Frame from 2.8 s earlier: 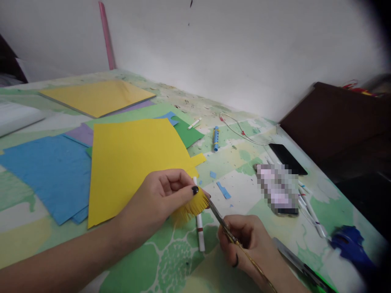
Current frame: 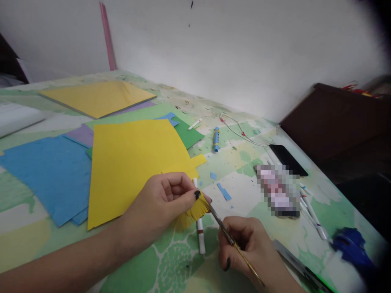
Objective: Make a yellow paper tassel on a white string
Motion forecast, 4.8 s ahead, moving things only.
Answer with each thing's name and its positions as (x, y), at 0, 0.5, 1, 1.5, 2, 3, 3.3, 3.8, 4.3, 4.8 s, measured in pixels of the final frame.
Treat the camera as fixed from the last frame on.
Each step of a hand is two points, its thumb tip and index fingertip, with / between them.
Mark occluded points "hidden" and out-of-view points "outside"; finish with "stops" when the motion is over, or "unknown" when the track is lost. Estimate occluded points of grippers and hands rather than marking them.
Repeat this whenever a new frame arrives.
gold-handled scissors: (232, 242) (232, 241) (231, 241) (232, 242) (232, 242) (231, 243) (232, 243) (232, 243) (254, 216) (247, 194)
fringed yellow paper strip: (194, 211) (194, 211) (194, 210) (194, 211) (194, 212) (193, 213) (193, 213) (193, 213) (188, 236) (190, 228)
left hand: (201, 193)/(195, 200) (204, 193)/(197, 199) (204, 193)/(196, 200) (203, 192)/(196, 199) (203, 194)/(196, 199) (206, 194)/(199, 199) (204, 195)/(198, 200) (205, 196)/(200, 200) (208, 218)/(203, 224) (198, 198)/(197, 198)
right hand: (207, 257)/(228, 255) (205, 261)/(231, 259) (205, 261)/(231, 258) (205, 257)/(232, 256) (203, 259)/(232, 254) (202, 258)/(231, 256) (203, 260)/(233, 257) (202, 258)/(232, 254) (232, 210)/(235, 211) (247, 199)/(243, 195)

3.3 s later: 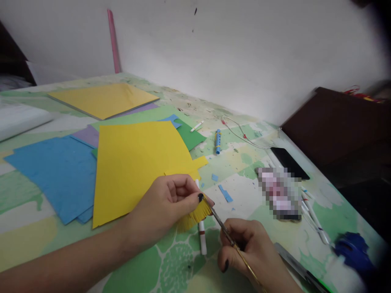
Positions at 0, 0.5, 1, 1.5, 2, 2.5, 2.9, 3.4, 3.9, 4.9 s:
gold-handled scissors: (233, 244) (234, 244) (255, 218) (248, 196) (240, 196) (238, 196) (236, 198) (238, 206) (251, 242) (235, 247)
fringed yellow paper strip: (196, 213) (196, 214) (191, 236) (194, 230) stops
plain yellow paper strip: (191, 167) (191, 167) (191, 167) (191, 167) (191, 167) (188, 167) (187, 167) (181, 166) (193, 166) (191, 179)
left hand: (207, 196)/(201, 201) (207, 196)/(203, 201) (210, 219)/(205, 225) (200, 200)/(199, 199) (181, 177)/(177, 170) (180, 172)/(174, 169) (177, 172)/(171, 168) (181, 175)/(176, 170) (200, 181)/(194, 179) (206, 187)/(207, 186)
right hand: (205, 260)/(235, 259) (205, 258)/(234, 256) (234, 212)/(237, 213) (248, 201)/(244, 197) (247, 206)/(239, 199) (247, 206)/(237, 192) (243, 209)/(234, 195) (236, 210)/(233, 204) (227, 245)/(243, 253) (214, 264)/(232, 262)

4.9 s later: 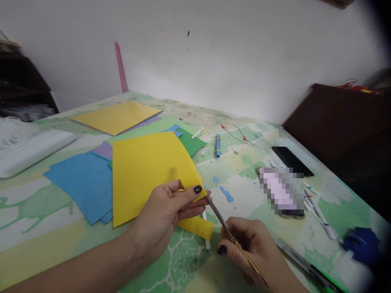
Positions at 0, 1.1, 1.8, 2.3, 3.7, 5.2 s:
gold-handled scissors: (232, 238) (230, 236) (230, 235) (230, 235) (235, 238) (236, 249)
plain yellow paper strip: (191, 181) (191, 180) (191, 180) (191, 180) (192, 188) (194, 204)
left hand: (204, 187)/(205, 187) (204, 190)/(203, 185) (204, 190)/(204, 187) (205, 191)/(203, 186) (200, 194)/(202, 193) (199, 222)/(206, 219)
right hand: (212, 249)/(231, 252) (209, 240)/(229, 249) (208, 238)/(229, 249) (207, 239)/(224, 249) (217, 257)/(239, 254) (224, 286)/(246, 268)

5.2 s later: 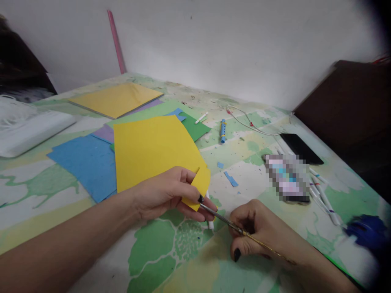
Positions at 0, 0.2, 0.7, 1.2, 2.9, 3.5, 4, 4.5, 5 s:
gold-handled scissors: (239, 230) (239, 230) (239, 229) (244, 218) (238, 184) (252, 198) stops
plain yellow paper strip: (198, 187) (198, 187) (199, 187) (197, 175) (206, 242) stops
bundle of white string: (15, 112) (15, 112) (15, 112) (15, 112) outside hidden hidden hidden outside
left hand: (203, 204)/(210, 201) (204, 204)/(211, 202) (205, 204)/(213, 202) (200, 185)/(196, 181) outside unknown
right hand: (227, 262)/(249, 247) (227, 262)/(251, 247) (226, 263)/(248, 247) (226, 230)/(247, 231) (247, 183)/(241, 177) (199, 194)/(205, 147) (195, 183)/(191, 175) (101, 173)/(114, 172) (240, 134)/(235, 137)

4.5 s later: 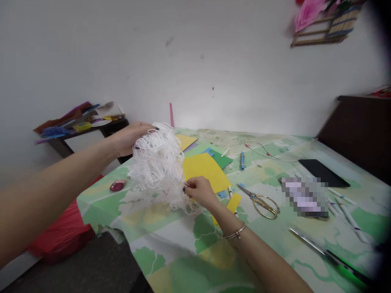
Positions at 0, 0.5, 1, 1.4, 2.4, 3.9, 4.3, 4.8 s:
gold-handled scissors: (259, 201) (259, 201) (259, 201) (259, 201) (256, 199) (239, 222) (247, 223) (251, 226)
bundle of white string: (158, 167) (153, 177) (150, 184) stops
right hand: (183, 182)/(186, 184) (241, 163)/(241, 165) (284, 191)/(281, 189) (294, 255)/(288, 256) (258, 201)/(261, 198) (241, 208)/(229, 221) (251, 212)/(235, 227) (256, 211)/(238, 227)

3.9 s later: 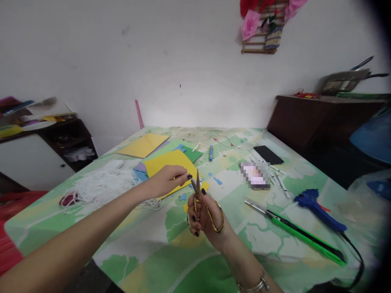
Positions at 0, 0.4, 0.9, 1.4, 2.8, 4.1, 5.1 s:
gold-handled scissors: (200, 203) (204, 202) (207, 203) (209, 202) (226, 181) hidden (227, 180)
short piece of white string: hidden hidden hidden hidden (153, 169) (212, 178) (214, 206)
left hand: (191, 176)/(181, 186) (192, 183)/(182, 198) (189, 185)/(181, 199) (187, 183)/(178, 196) (159, 152)/(158, 159) (213, 171)/(218, 167) (189, 200)/(191, 201)
right hand: (200, 191)/(191, 204) (206, 191)/(195, 207) (209, 190)/(197, 206) (210, 188)/(201, 204) (226, 182)/(229, 181) (212, 174)/(211, 175) (218, 203)/(219, 204)

